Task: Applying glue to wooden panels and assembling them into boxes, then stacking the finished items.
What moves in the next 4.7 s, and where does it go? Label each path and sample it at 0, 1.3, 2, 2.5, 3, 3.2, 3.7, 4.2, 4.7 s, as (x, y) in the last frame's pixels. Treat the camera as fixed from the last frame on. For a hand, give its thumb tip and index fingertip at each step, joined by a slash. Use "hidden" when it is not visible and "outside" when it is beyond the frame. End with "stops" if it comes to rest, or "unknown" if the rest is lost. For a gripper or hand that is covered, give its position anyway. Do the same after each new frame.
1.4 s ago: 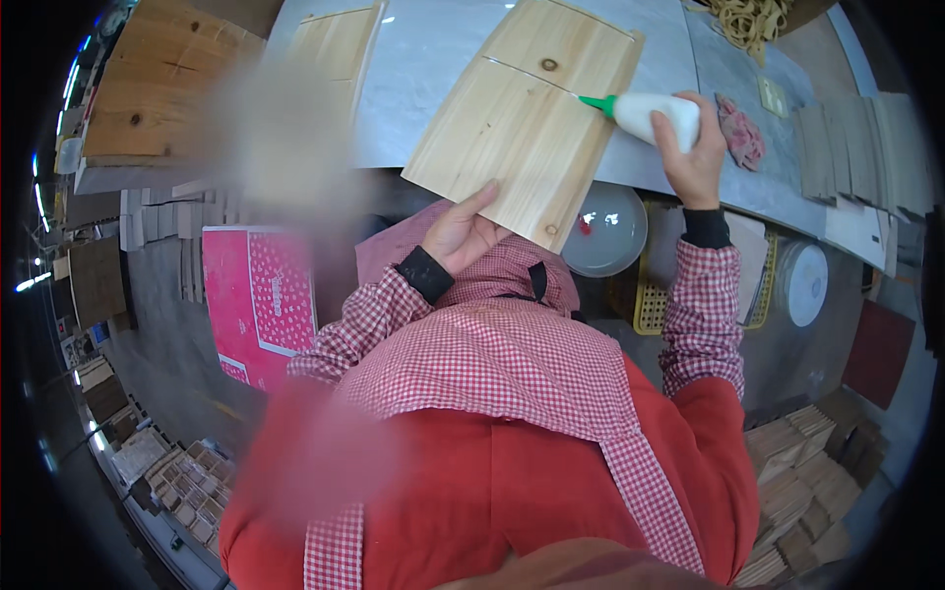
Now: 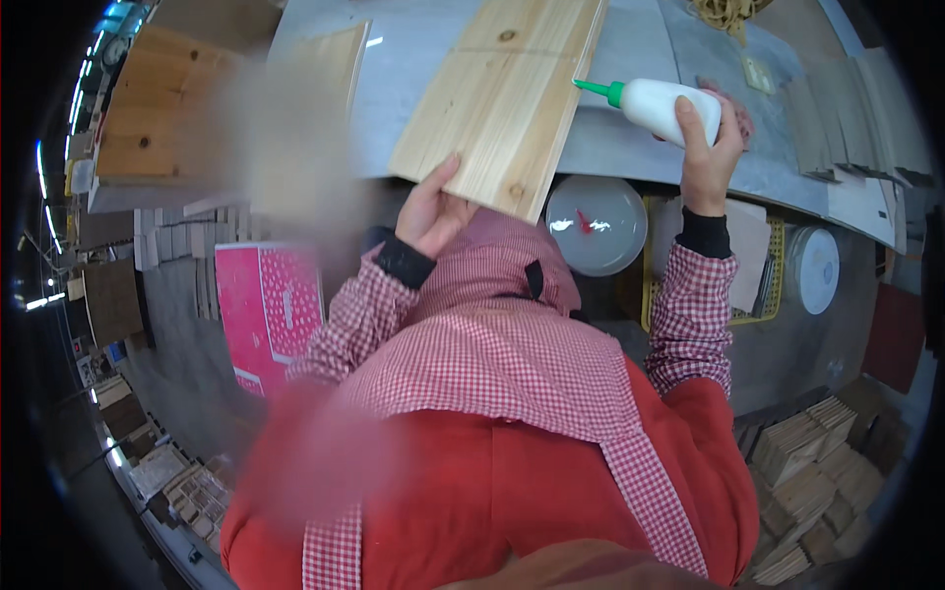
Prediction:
white glue bottle with green nozzle: (664, 111) (773, 115) (778, 129) (782, 139) stops
grooved pine panel with two knots: (502, 96) (460, 83) (351, 102) (316, 165) (380, 87) (401, 78) (432, 77) (429, 95) (442, 68)
grooved pine panel with several knots: hidden outside outside (575, 110) (546, 111) stops
left hand: (450, 160)/(469, 147) (413, 169)/(432, 149) (330, 237)/(345, 198) (297, 301)/(301, 250) (381, 180)/(370, 154) (406, 170)/(400, 153) (434, 183)/(424, 164) (429, 184)/(415, 159) (435, 181)/(427, 178)
right hand: (682, 102)/(689, 95) (769, 118)/(784, 123) outside (602, 209)/(568, 163) (549, 219)/(522, 176) (544, 220)/(521, 177) (552, 216)/(538, 172) (804, 62)/(819, 67) unknown

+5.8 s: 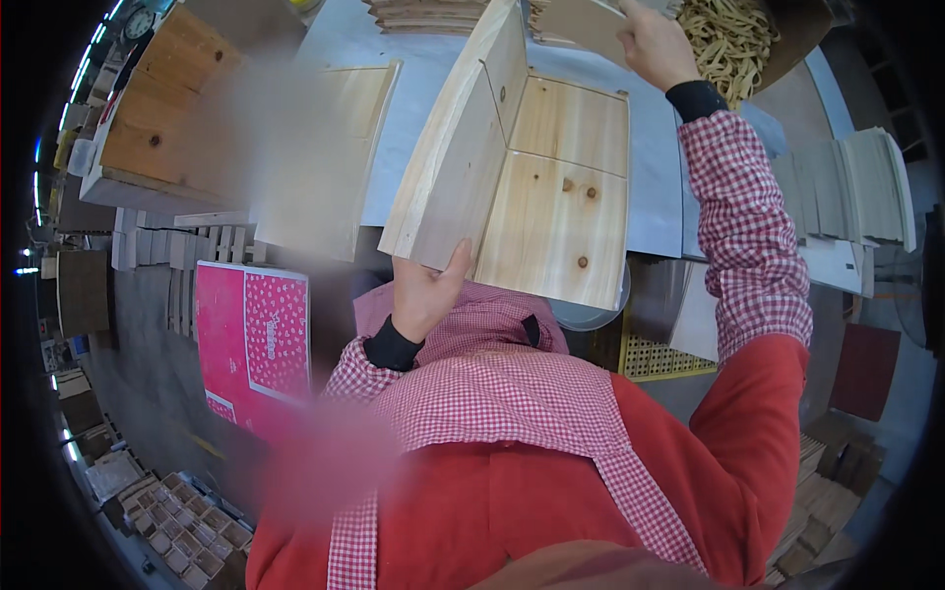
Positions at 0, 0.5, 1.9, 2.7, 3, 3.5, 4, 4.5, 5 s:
thin pale plywood square: (586, 24) (589, 53) (582, 49) hidden hidden (612, 59) stops
thin pinkish plywood sheet: (698, 313) (698, 313) (698, 313) (698, 313) (711, 318) (719, 328) (647, 159) (601, 135) (586, 122)
left hand: (464, 245)/(458, 229) (462, 248)/(458, 234) (472, 264)/(463, 239) (433, 306)/(426, 268) (431, 300)/(426, 266) (395, 248)/(402, 221) (487, 147)/(477, 102) (493, 174)/(482, 102) (505, 179)/(490, 101)
right hand: (623, 33)/(624, 14) (624, 46)/(615, 15) (589, 42)/(600, 23) (704, 333)/(723, 335) (696, 336)/(722, 345) (737, 347)/(747, 341) (710, 178)/(718, 161) (667, 133)/(670, 119) (617, 110)/(637, 99)

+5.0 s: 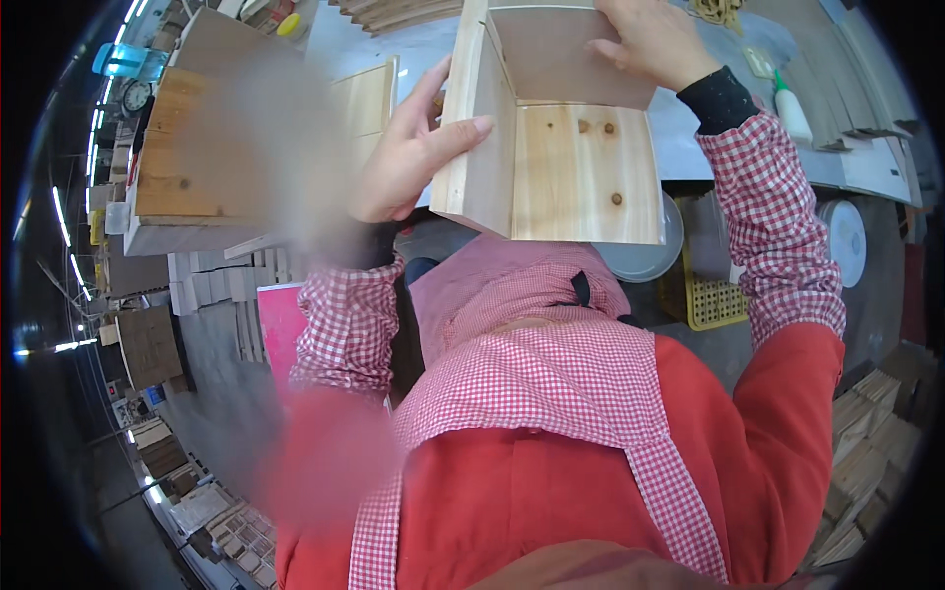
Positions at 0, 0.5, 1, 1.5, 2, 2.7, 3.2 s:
grooved pine panel with two knots: (481, 118) (476, 126) (466, 122) (476, 115) (472, 116) (451, 117) (461, 114)
right hand: (601, 37)/(617, 22) (602, 48)/(621, 33) (590, 46)/(608, 28) (586, 41)/(601, 23) (588, 44)/(602, 27) (571, 49)/(589, 32) (564, 47)/(585, 30)

